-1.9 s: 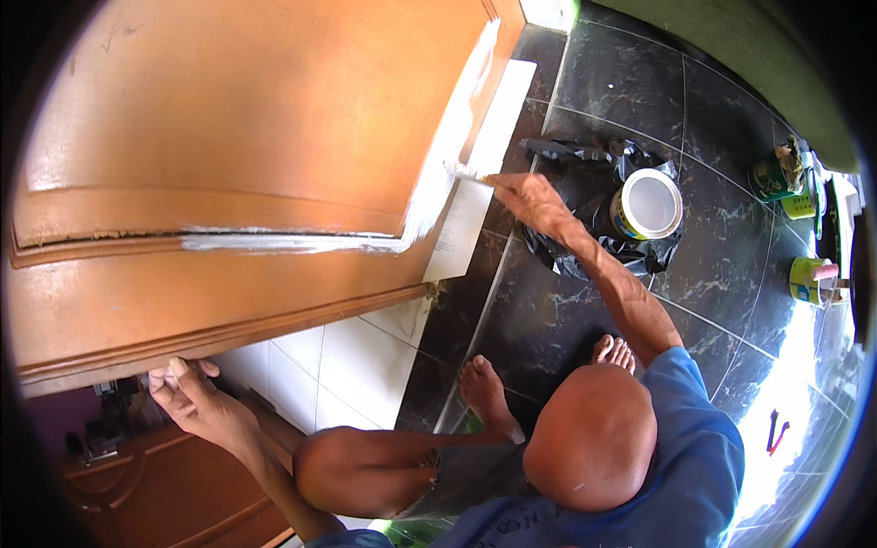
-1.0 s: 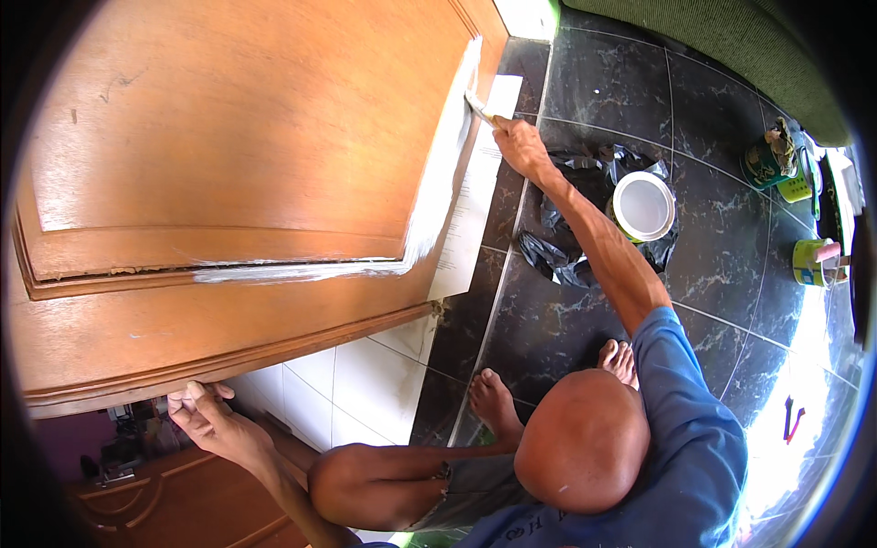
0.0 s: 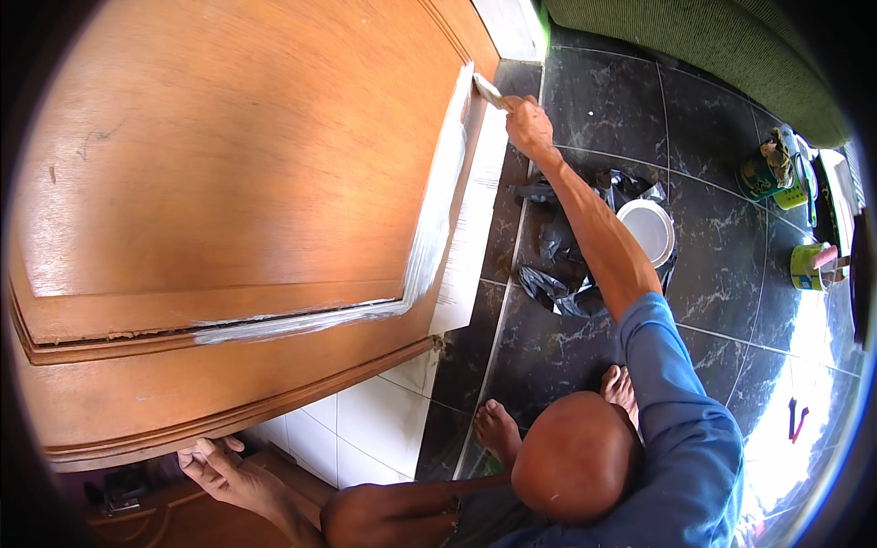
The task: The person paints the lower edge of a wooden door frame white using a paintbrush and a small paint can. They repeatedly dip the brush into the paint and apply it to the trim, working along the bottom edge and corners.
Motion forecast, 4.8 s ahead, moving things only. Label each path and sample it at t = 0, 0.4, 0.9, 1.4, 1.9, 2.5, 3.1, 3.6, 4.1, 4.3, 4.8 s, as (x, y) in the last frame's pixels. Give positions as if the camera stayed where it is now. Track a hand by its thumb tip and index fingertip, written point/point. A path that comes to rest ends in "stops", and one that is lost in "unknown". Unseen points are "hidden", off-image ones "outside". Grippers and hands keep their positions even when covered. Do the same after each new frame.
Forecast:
paintbrush: (496, 99) (498, 104) (479, 157) (491, 120) (465, 223) (470, 179) (468, 202) (479, 204) (461, 290) (483, 224) (470, 265)
right hand: (515, 115)/(504, 101) (519, 125)/(503, 111) (503, 169)/(487, 157) (511, 135)/(494, 120) (500, 228)/(478, 214) (500, 184)/(482, 171) (494, 221)/(475, 205) (500, 224)/(485, 204) (484, 299)/(471, 284) (489, 236)/(484, 224) (477, 279)/(472, 266)

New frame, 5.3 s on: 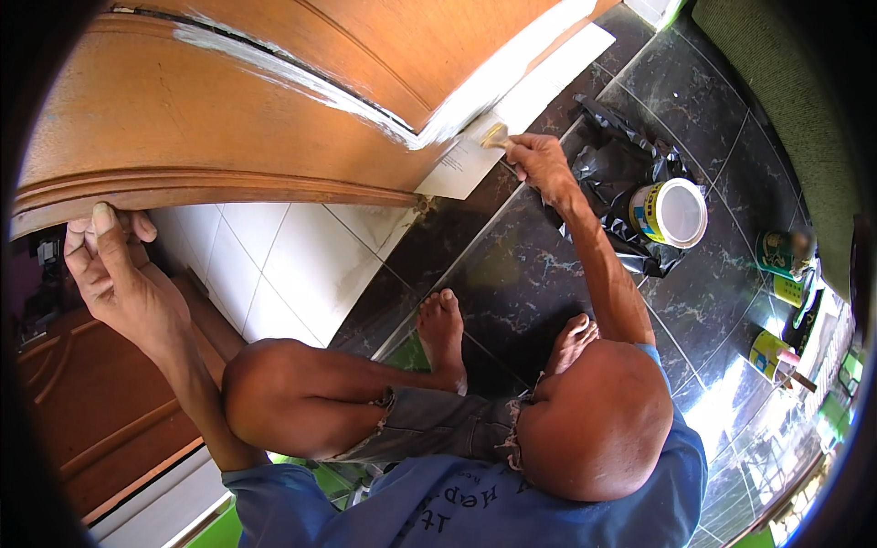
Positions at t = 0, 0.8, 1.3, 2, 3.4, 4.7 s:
paintbrush: (497, 140) (518, 113) (483, 138) (480, 140) (433, 193) (449, 176)
right hand: (508, 147)/(500, 145) (517, 124)/(504, 135) (492, 150)/(481, 166) (481, 153)/(471, 168) (438, 214)/(440, 224) (476, 175)/(470, 166)

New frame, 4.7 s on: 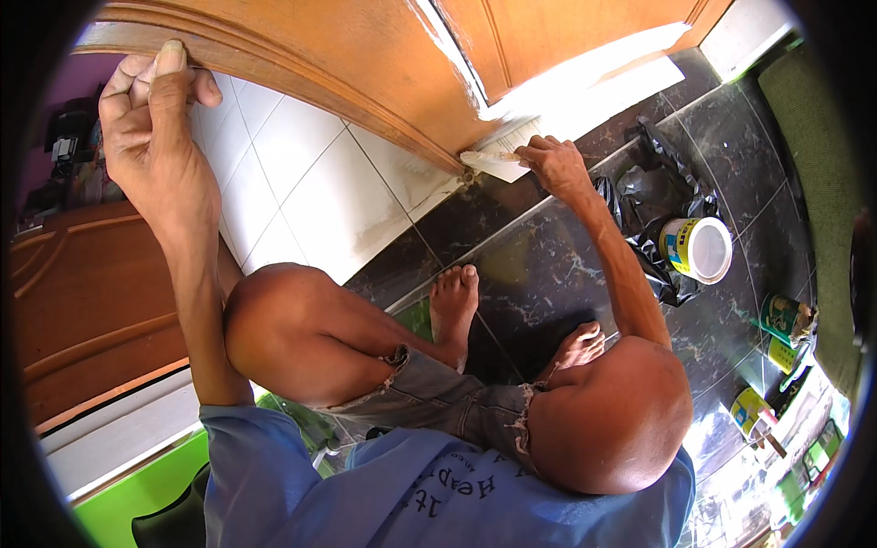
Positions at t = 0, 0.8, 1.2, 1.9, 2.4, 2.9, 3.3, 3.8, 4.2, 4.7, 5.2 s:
paintbrush: (499, 158) (490, 166) (497, 163) (497, 163) (489, 164) (499, 160) (494, 159) (492, 164) (490, 166) (491, 166) (519, 148)
left hand: (178, 52)/(165, 55) (173, 54)/(163, 59) (238, 120)/(259, 112) (514, 228)/(504, 184) stops
right hand: (525, 164)/(521, 154) (513, 174)/(511, 163) (528, 180)/(526, 165) (528, 173)/(520, 162) (519, 174)/(511, 162) (524, 184)/(521, 168) (521, 174)/(518, 161) (520, 176)/(515, 165) (521, 180)/(515, 168) (523, 177)/(517, 165) (542, 167)/(539, 157)

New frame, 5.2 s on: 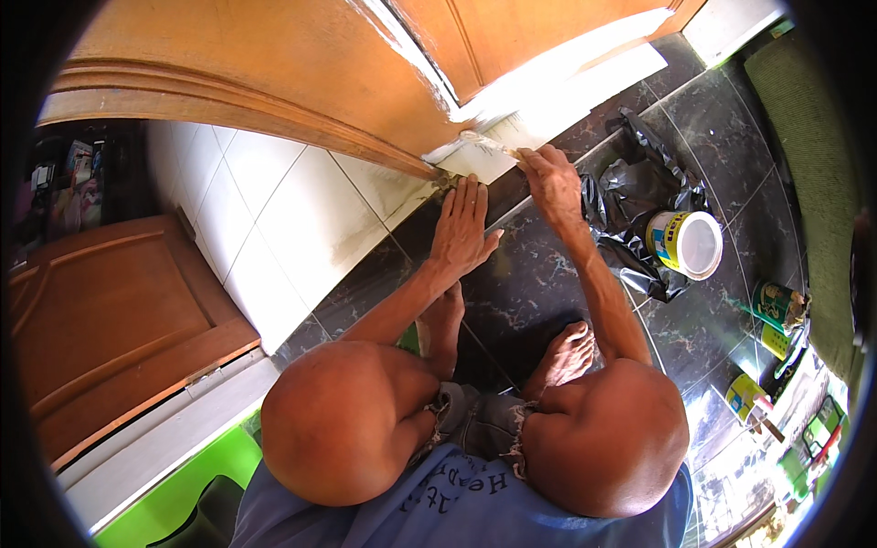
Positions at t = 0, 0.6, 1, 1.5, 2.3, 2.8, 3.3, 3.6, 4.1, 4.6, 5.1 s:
paintbrush: (496, 147) (495, 148) (470, 157) (472, 156) (516, 125) (487, 165) (509, 138) (472, 163) (468, 165) (464, 151) (491, 138)
right hand: (521, 165)/(517, 155) (525, 165)/(517, 153) (503, 170)/(498, 160) (510, 168)/(503, 157) (539, 150)/(534, 141) (505, 188)/(505, 180) (536, 160)/(537, 155) (505, 175)/(508, 172) (493, 175)/(500, 174) (494, 163)/(497, 161) (514, 151)/(519, 151)

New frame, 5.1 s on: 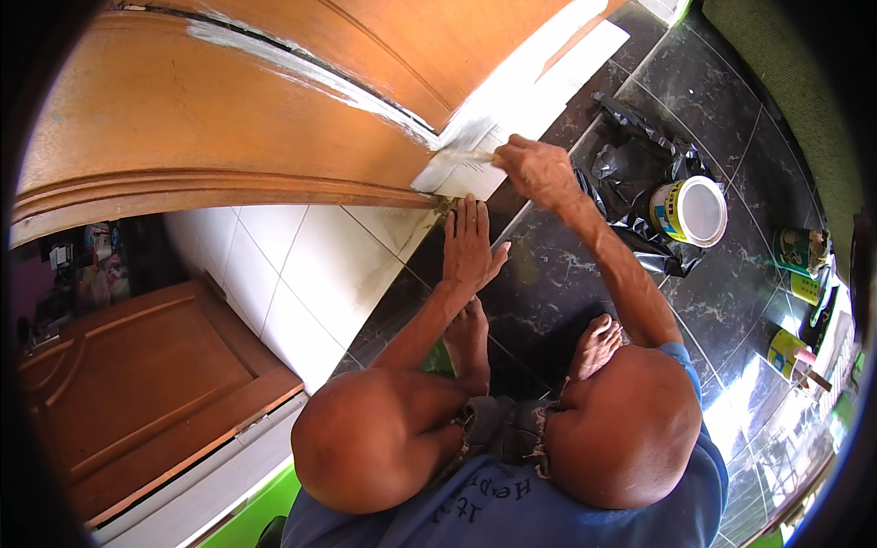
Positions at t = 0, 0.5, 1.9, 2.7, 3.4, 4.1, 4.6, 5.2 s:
paintbrush: (477, 156) (475, 170) (449, 199) (575, 70) (569, 79) (516, 128) (564, 78) (522, 125)
left hand: (507, 249)/(482, 205) (507, 247)/(483, 203) (501, 245)/(478, 204) (501, 241)/(479, 202) (499, 242)/(477, 203) (496, 244)/(475, 207) (494, 237)/(476, 202) (504, 239)/(481, 200)
right hand: (501, 164)/(506, 162) (502, 175)/(506, 173) (479, 221)/(482, 215) (586, 91)/(590, 94) (587, 94)/(588, 95) (541, 148)/(536, 144) (576, 102)/(578, 106) (546, 145)/(544, 145)

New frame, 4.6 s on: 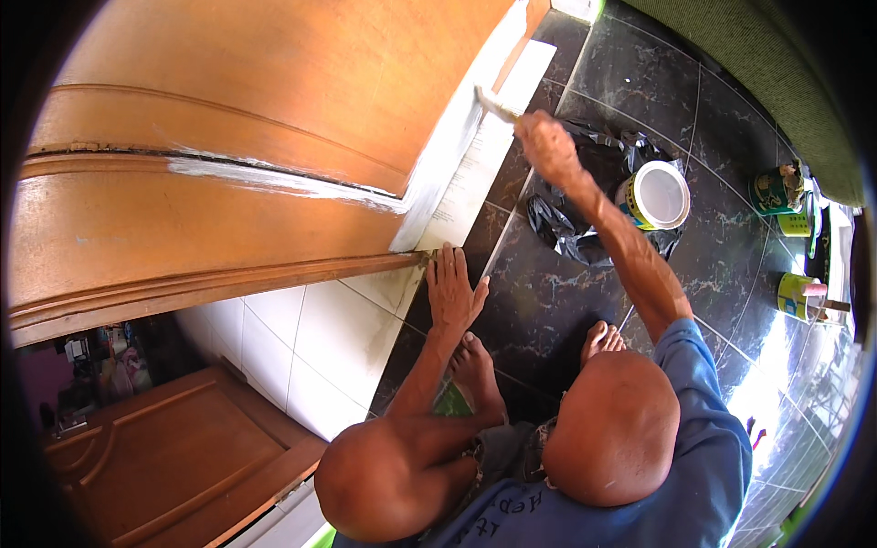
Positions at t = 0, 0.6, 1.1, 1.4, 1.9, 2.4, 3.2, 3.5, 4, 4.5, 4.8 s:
paintbrush: (502, 110) (475, 166) (458, 212) (455, 212) (470, 186) (452, 215) (509, 112) (502, 117) (499, 128) (491, 149) (503, 124)
right hand: (518, 129)/(521, 132) (502, 178)/(501, 178) (477, 231)/(477, 225) (485, 218)/(477, 211) (493, 205)/(493, 201) (482, 223)/(475, 214) (533, 127)/(528, 124) (520, 137)/(519, 138) (523, 140)/(521, 136) (503, 160)/(504, 164) (514, 142)/(513, 145)

